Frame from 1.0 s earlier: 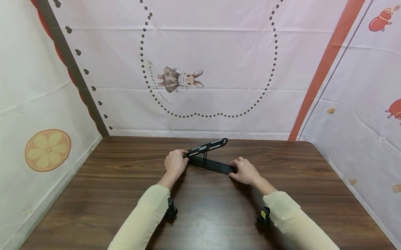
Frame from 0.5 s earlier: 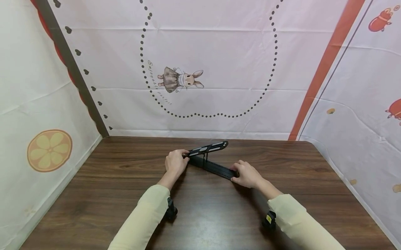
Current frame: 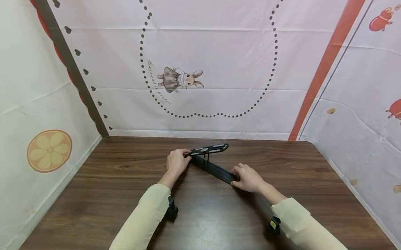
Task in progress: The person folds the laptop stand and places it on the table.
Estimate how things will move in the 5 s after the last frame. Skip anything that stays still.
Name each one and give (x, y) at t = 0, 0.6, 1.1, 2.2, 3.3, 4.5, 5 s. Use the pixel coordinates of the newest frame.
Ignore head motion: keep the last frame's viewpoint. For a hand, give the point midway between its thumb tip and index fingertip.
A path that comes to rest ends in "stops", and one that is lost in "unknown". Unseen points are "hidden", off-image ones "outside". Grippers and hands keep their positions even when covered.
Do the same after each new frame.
left hand: (189, 154) (191, 153) (193, 151) (193, 152) (198, 150) (203, 149) (202, 149)
right hand: (229, 179) (227, 186) (223, 191) (216, 191) (214, 192) (211, 193) (210, 193)

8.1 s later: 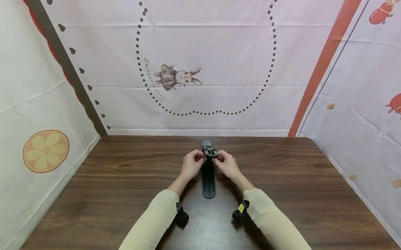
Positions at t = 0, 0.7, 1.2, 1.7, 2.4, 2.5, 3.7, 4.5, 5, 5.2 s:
left hand: (203, 157) (203, 156) (203, 155) (202, 155) (203, 154) (203, 154) (202, 151) stops
right hand: (211, 159) (211, 158) (211, 156) (211, 156) (212, 155) (212, 154) (213, 152) (212, 149) stops

